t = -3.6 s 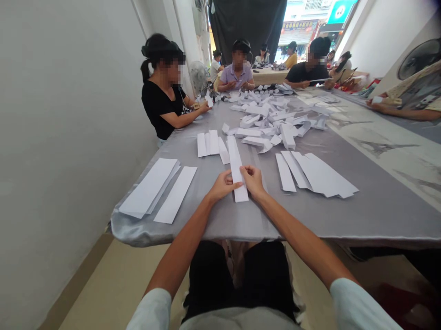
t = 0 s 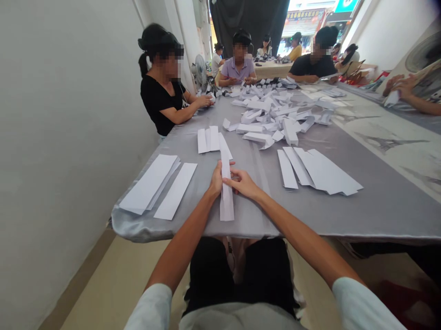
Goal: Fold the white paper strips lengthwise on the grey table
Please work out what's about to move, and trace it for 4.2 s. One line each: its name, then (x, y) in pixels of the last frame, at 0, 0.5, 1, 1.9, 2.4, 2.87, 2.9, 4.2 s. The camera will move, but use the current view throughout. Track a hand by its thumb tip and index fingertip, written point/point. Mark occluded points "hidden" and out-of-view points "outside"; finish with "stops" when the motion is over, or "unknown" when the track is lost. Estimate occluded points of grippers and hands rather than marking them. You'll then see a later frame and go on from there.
white paper strip: (227, 186) (227, 186) (234, 192) (238, 196) (233, 198) (236, 203) (236, 204) (227, 183)
left hand: (222, 159)/(234, 164) (227, 162)/(224, 161) (237, 172)/(233, 169) (235, 171)/(233, 168) (236, 168)/(236, 171) (240, 175)/(239, 174) (240, 175)/(239, 174) (228, 164)/(222, 163)
right hand: (222, 179)/(220, 173) (227, 177)/(223, 176) (237, 168)/(236, 170) (239, 164)/(236, 168) (236, 166)/(240, 172) (240, 164)/(245, 173) (240, 163)/(245, 173) (230, 173)/(235, 178)

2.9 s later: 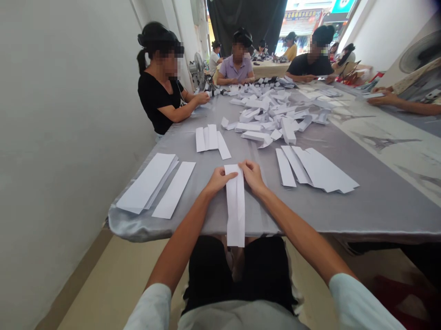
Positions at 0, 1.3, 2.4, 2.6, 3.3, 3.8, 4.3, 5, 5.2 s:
white paper strip: (235, 203) (226, 181) (213, 168) (215, 166) (204, 163) (230, 172) (230, 173) (232, 175) (234, 175)
left hand: (239, 173)/(238, 173) (226, 163)/(221, 162) (215, 160)/(210, 160) (221, 163)/(217, 163) (211, 162)/(205, 161) (235, 172)/(235, 168) (230, 163)/(233, 166) (234, 166)/(235, 169) (238, 173)/(236, 170)
right hand: (239, 162)/(244, 171) (228, 171)/(233, 177) (229, 173)/(232, 177) (230, 172)/(233, 176) (228, 172)/(233, 177) (232, 166)/(237, 171) stops

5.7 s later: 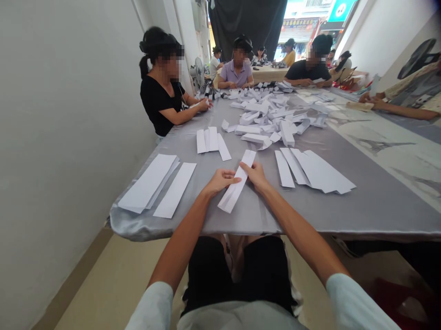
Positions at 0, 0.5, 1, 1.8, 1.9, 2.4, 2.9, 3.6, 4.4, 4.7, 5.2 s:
white paper strip: (238, 180) (238, 183) (238, 185) (236, 179) (237, 177) (247, 173) (251, 170) (260, 159) (258, 155) (256, 155) (254, 156)
left hand: (243, 180)/(240, 177) (243, 183)/(241, 179) (242, 183)/(241, 175) (241, 181)/(242, 170) (240, 180)/(242, 168) (244, 183)/(244, 178) (243, 180)/(243, 177) (242, 179)/(242, 176) (242, 178)/(238, 175) (240, 175)/(232, 170) (234, 173)/(233, 171)
right hand: (240, 163)/(242, 169) (245, 159)/(247, 163) (251, 157)/(250, 160) (252, 152)/(250, 160) (246, 156)/(246, 162) (254, 153)/(256, 159) (251, 156)/(253, 160) (257, 152)/(259, 157) (255, 152)/(255, 159) (257, 151)/(257, 157) (261, 148)/(261, 154)

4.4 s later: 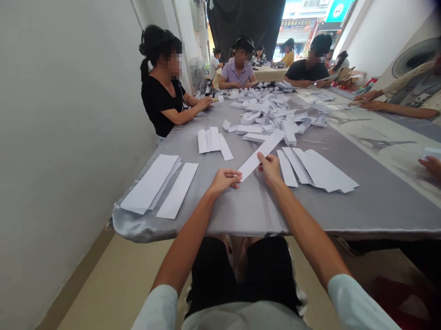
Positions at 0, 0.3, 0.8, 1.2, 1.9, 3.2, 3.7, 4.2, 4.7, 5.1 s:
white paper strip: (260, 155) (259, 154) (257, 155) (248, 162) (237, 160) (227, 166) (227, 166) (227, 165) (227, 165) (256, 179)
left hand: (245, 178)/(241, 175) (243, 175)/(234, 170) (237, 172)/(235, 171) (228, 169)/(228, 167) (216, 163)/(214, 165) (234, 164)/(229, 168) (235, 165)/(229, 169) (233, 164)/(227, 167) (229, 159)/(225, 164) (230, 159)/(227, 163)
right hand: (257, 151)/(258, 158) (260, 150)/(260, 157) (264, 148)/(264, 153) (270, 150)/(270, 148) (261, 152)/(261, 153) (251, 156)/(251, 163) (252, 154)/(252, 165) (247, 158)/(249, 163) (249, 163)/(248, 163) (266, 198)/(259, 192)

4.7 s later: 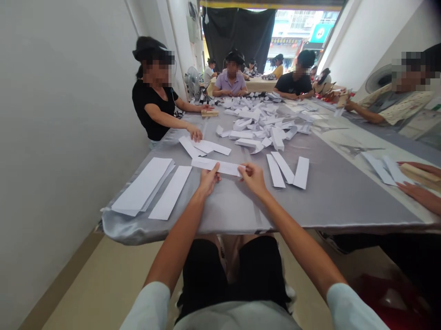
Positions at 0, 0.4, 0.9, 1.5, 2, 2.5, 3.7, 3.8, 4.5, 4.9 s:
white paper strip: (220, 168) (245, 181) (264, 174) (276, 177) stops
white paper strip: (171, 192) (171, 192) (171, 192) (171, 192) (174, 191) (195, 189) (228, 187) (227, 186) (225, 177) (227, 179)
left hand: (221, 162)/(218, 167) (222, 163)/(220, 166) (225, 167)/(222, 169) (210, 178)/(211, 174) (187, 186)/(188, 178) (202, 185)/(206, 176) (233, 175)/(229, 172) (231, 173)/(227, 171) (217, 167)/(214, 166) (221, 169)/(215, 169)
right hand: (240, 166)/(239, 166) (256, 198)/(249, 193) (264, 199)/(261, 189) (275, 198)/(273, 189) (276, 198)/(274, 190) (277, 198)/(276, 190) (249, 194)/(248, 187) (239, 185)/(241, 176) (231, 172)/(231, 166) (231, 172)/(232, 167)

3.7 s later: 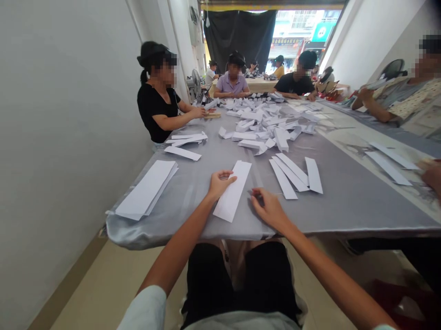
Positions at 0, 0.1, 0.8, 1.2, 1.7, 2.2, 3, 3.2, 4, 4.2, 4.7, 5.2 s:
white paper strip: (233, 190) (232, 189) (229, 180) (232, 182) (233, 184) (234, 187) (228, 188) (228, 189) (227, 197) (227, 191) (238, 176) (249, 166)
left hand: (238, 178)/(233, 174) (235, 175)/(231, 173) (221, 170)/(218, 168) (225, 172)/(219, 171) (229, 172)/(226, 172) (230, 173)/(227, 169) (233, 174)/(222, 166) (232, 173)/(228, 173) (222, 166)/(220, 172) (221, 166)/(219, 168) (238, 180)/(236, 178) (237, 182)/(234, 178)
right hand: (254, 197)/(253, 190) (244, 187)/(246, 178) (235, 174)/(235, 168) (235, 174)/(236, 169) (235, 176)/(234, 171) (234, 171)/(230, 171) (227, 179)/(234, 179) (226, 180)/(235, 182) (223, 193)/(227, 196) (224, 187)/(225, 189) (241, 166)/(241, 169) (257, 160)/(255, 164)

